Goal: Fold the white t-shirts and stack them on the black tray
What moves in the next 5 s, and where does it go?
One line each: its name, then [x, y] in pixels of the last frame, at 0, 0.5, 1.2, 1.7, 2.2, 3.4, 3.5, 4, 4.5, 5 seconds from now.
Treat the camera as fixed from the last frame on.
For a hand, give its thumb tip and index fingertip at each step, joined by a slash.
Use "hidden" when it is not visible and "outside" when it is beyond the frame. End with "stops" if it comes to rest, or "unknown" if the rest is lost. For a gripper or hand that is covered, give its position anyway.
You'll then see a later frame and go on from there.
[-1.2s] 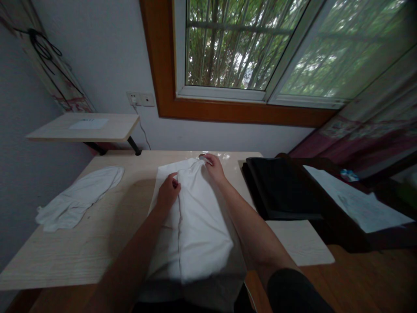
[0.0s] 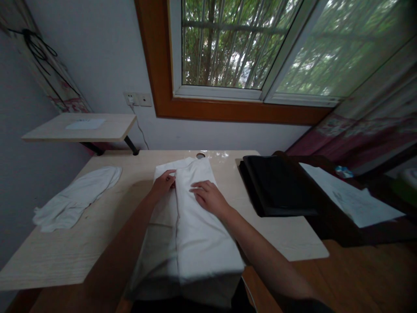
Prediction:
white t-shirt: [187, 228] [185, 231] [181, 234] [179, 231] [181, 226] [189, 237] [189, 238] [190, 239] stops
left hand: [176, 177]/[177, 173] [178, 177]/[178, 168] [170, 161]/[169, 152] [159, 172]/[159, 166] [163, 183]/[161, 175] [171, 229]/[168, 208] [169, 235]/[169, 216] [164, 238]/[163, 238] [160, 240]/[169, 234] [156, 237]/[160, 237]
right hand: [198, 196]/[190, 192] [179, 223]/[175, 223] [166, 209]/[156, 211] [174, 209]/[166, 209] [204, 212]/[200, 203] [179, 182]/[176, 181] [180, 181]/[176, 180] [183, 179]/[179, 176] [183, 176]/[182, 175] [184, 176]/[183, 175]

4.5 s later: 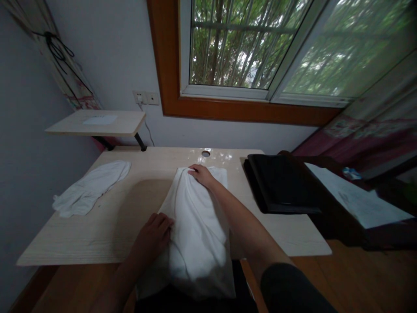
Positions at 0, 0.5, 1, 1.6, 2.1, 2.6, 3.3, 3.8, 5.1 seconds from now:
white t-shirt: [194, 233] [192, 232] [191, 232] [189, 230] [185, 227] [185, 227] [185, 226] [185, 225] [186, 222]
left hand: [167, 230]/[175, 225] [163, 227]/[167, 227] [159, 227]/[160, 225] [163, 220]/[159, 212] [158, 216]/[158, 207] [156, 218]/[160, 208] [157, 213]/[159, 207] [178, 192]/[184, 184] [178, 174]/[179, 165]
right hand: [189, 172]/[188, 171] [189, 172]/[188, 171] [188, 171]/[188, 169] [185, 169]/[184, 169] [179, 164]/[178, 160] [189, 166]/[191, 163] [204, 165]/[206, 158] [221, 170]/[219, 163] [211, 185]/[211, 177]

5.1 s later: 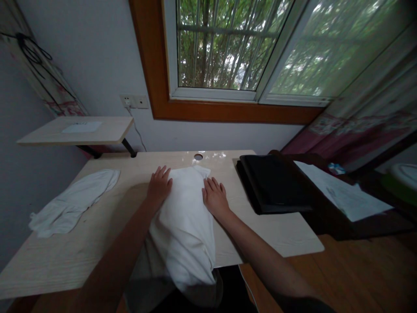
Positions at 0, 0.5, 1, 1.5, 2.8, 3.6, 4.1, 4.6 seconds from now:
white t-shirt: [180, 230] [180, 225] [179, 217] [179, 218] [169, 216] [180, 215] [181, 217] [185, 211]
left hand: [171, 180]/[171, 170] [159, 182]/[156, 172] [162, 170]/[159, 164] [158, 197]/[154, 183] [142, 192]/[145, 186] [161, 175]/[162, 171] [158, 180]/[163, 178] [164, 168]/[167, 163]
right hand: [205, 190]/[204, 181] [199, 177]/[198, 170] [198, 168]/[199, 160] [203, 186]/[201, 181] [186, 183]/[184, 177] [201, 172]/[199, 165] [206, 189]/[201, 189] [207, 171]/[203, 170]

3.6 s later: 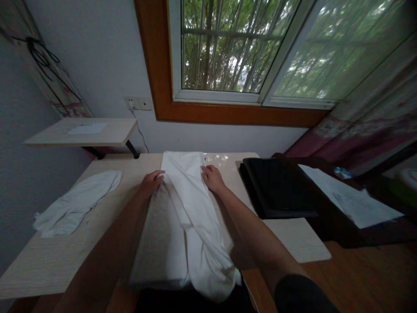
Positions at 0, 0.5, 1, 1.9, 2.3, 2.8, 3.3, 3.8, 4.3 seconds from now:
white t-shirt: [182, 217] [183, 219] [187, 213] stops
left hand: [163, 177]/[165, 173] [161, 182]/[165, 180] [167, 170]/[169, 164] [188, 205]/[196, 199] [191, 203]/[196, 202] [178, 212]/[177, 204] [174, 232]/[177, 224] [169, 235]/[171, 232] [165, 228]/[165, 226]
right hand: [203, 174]/[202, 168] [208, 192]/[203, 192] [210, 173]/[206, 172] [224, 203]/[218, 199] [230, 226]/[224, 212] [223, 247]/[219, 233] [228, 244]/[231, 246] [239, 248]/[236, 246] [230, 252]/[224, 243]

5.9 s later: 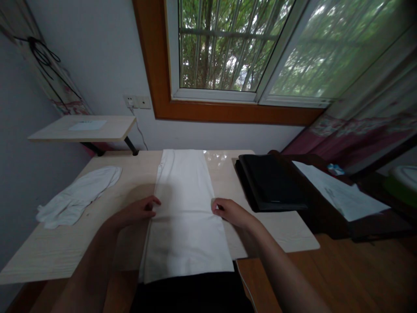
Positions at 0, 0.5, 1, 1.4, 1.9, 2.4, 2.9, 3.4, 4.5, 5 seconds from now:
white t-shirt: [185, 210] [185, 210] [185, 210] [184, 205] [184, 205] [183, 208] [184, 209] [184, 209] [184, 200] [184, 201]
left hand: [155, 214]/[159, 207] [159, 177]/[158, 174] [164, 167]/[160, 160] [160, 167]/[158, 160] [159, 167]/[156, 157] [162, 174]/[167, 168] [157, 185]/[159, 177] [159, 192]/[164, 184] [158, 189]/[158, 180] [160, 218]/[157, 196]
right hand: [216, 212]/[214, 213] [211, 209]/[211, 211] [173, 213]/[168, 210] [157, 227]/[148, 226] [149, 239]/[146, 237] [153, 258]/[145, 260] [207, 192]/[205, 183] [210, 193]/[206, 184] [210, 188]/[208, 179] [211, 197]/[208, 187]

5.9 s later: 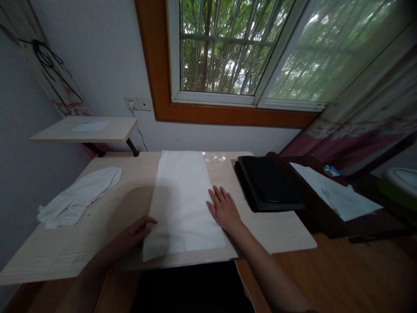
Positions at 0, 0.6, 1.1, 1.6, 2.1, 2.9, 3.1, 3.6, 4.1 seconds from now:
white t-shirt: [184, 203] [182, 203] [183, 203] [182, 202] [183, 203] [183, 209] [183, 215] [184, 209] [185, 210]
left hand: [150, 229]/[155, 226] [151, 224]/[150, 228] [175, 201]/[175, 189] [159, 207]/[161, 195] [146, 211]/[154, 201] [150, 223]/[155, 228] [149, 240]/[154, 243] [160, 204]/[166, 200] [161, 205]/[163, 202]
right hand: [209, 203]/[210, 191] [210, 203]/[209, 192] [187, 203]/[190, 189] [204, 218]/[203, 202] [218, 207]/[212, 198] [215, 221]/[215, 224] [217, 236]/[217, 241] [212, 200]/[209, 192] [212, 198]/[208, 195]

